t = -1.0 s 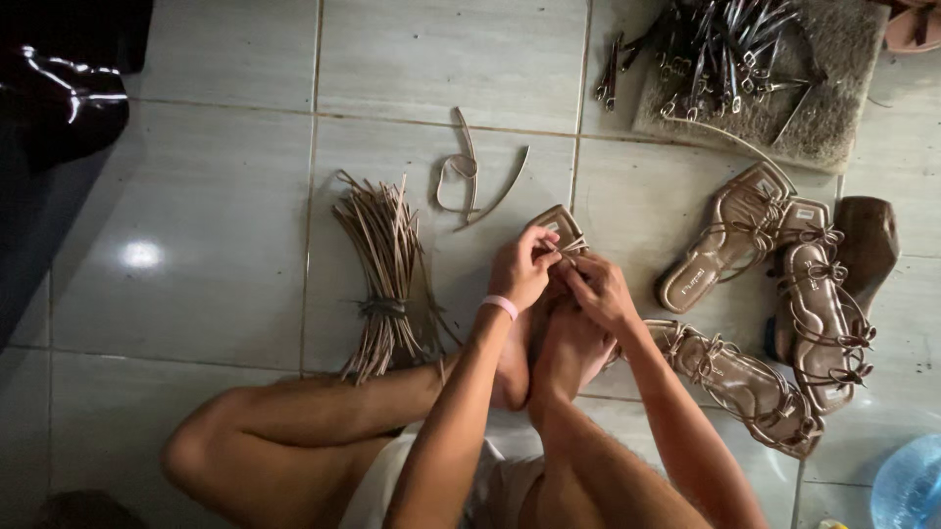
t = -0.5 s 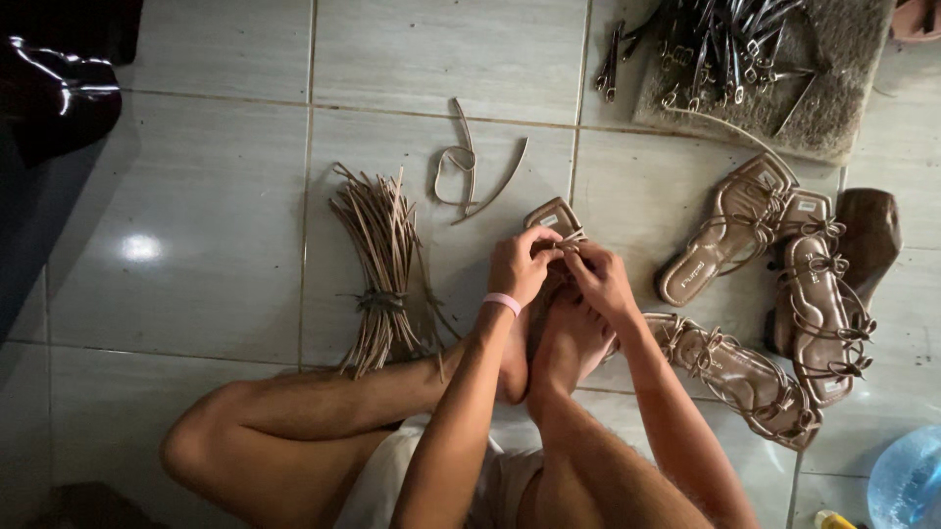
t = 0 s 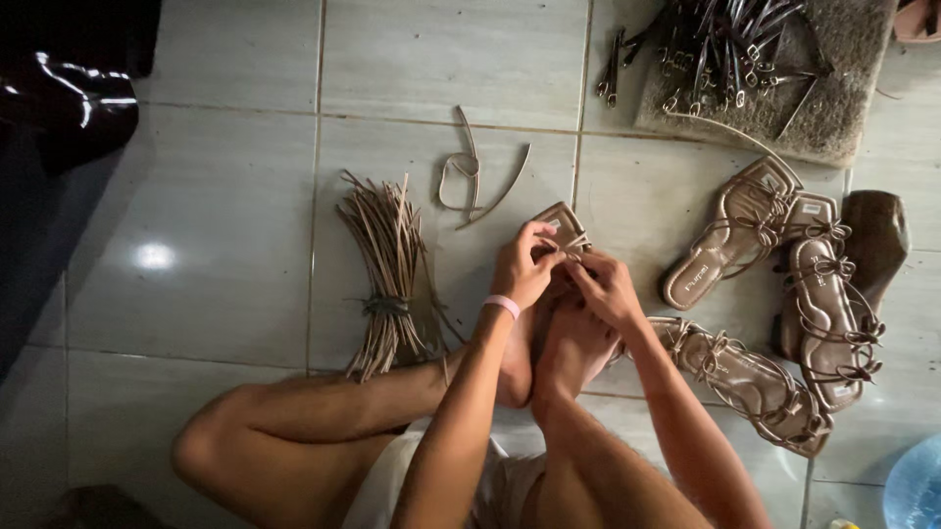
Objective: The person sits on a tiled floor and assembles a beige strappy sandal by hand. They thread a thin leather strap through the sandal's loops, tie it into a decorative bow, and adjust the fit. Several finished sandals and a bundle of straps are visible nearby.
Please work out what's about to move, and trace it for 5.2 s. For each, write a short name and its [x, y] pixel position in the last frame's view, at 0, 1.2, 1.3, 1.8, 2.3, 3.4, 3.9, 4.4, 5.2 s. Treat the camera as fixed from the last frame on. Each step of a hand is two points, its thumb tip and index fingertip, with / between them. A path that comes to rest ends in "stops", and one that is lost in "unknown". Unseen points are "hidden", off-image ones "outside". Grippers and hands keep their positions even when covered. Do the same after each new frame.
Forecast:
left hand: [561, 250]/[551, 229] [550, 266]/[552, 243] [551, 267]/[553, 239] [546, 264]/[542, 223] [552, 266]/[552, 225] [565, 245]/[547, 238] [570, 256]/[554, 251] [543, 230]/[551, 237] [557, 263]/[552, 233]
right hand: [571, 264]/[568, 258] [567, 232]/[560, 227] [568, 231]/[562, 227] [578, 241]/[572, 227] [573, 244]/[570, 237] [572, 240]/[563, 234] [565, 239]/[561, 235] [591, 241]/[593, 231] [585, 242]/[586, 249]

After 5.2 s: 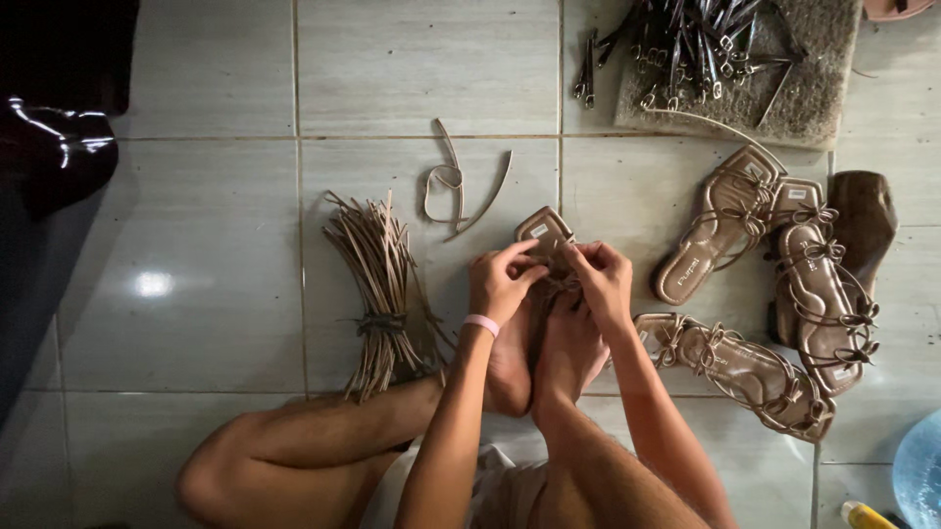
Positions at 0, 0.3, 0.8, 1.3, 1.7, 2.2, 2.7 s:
beige strappy sandal: [548, 269] [547, 268] [546, 268] [547, 267] [547, 268] [579, 276] [659, 324]
left hand: [545, 271]/[537, 241] [541, 265]/[533, 237] [542, 263]/[526, 223] [542, 262]/[523, 223] [539, 276]/[532, 232] [570, 270]/[575, 239] [544, 351]/[547, 312]
right hand: [571, 248]/[573, 254] [567, 253]/[568, 242] [561, 251]/[559, 244] [560, 251]/[561, 239] [573, 261]/[574, 245] [603, 275]/[612, 262] [639, 260]/[687, 230]

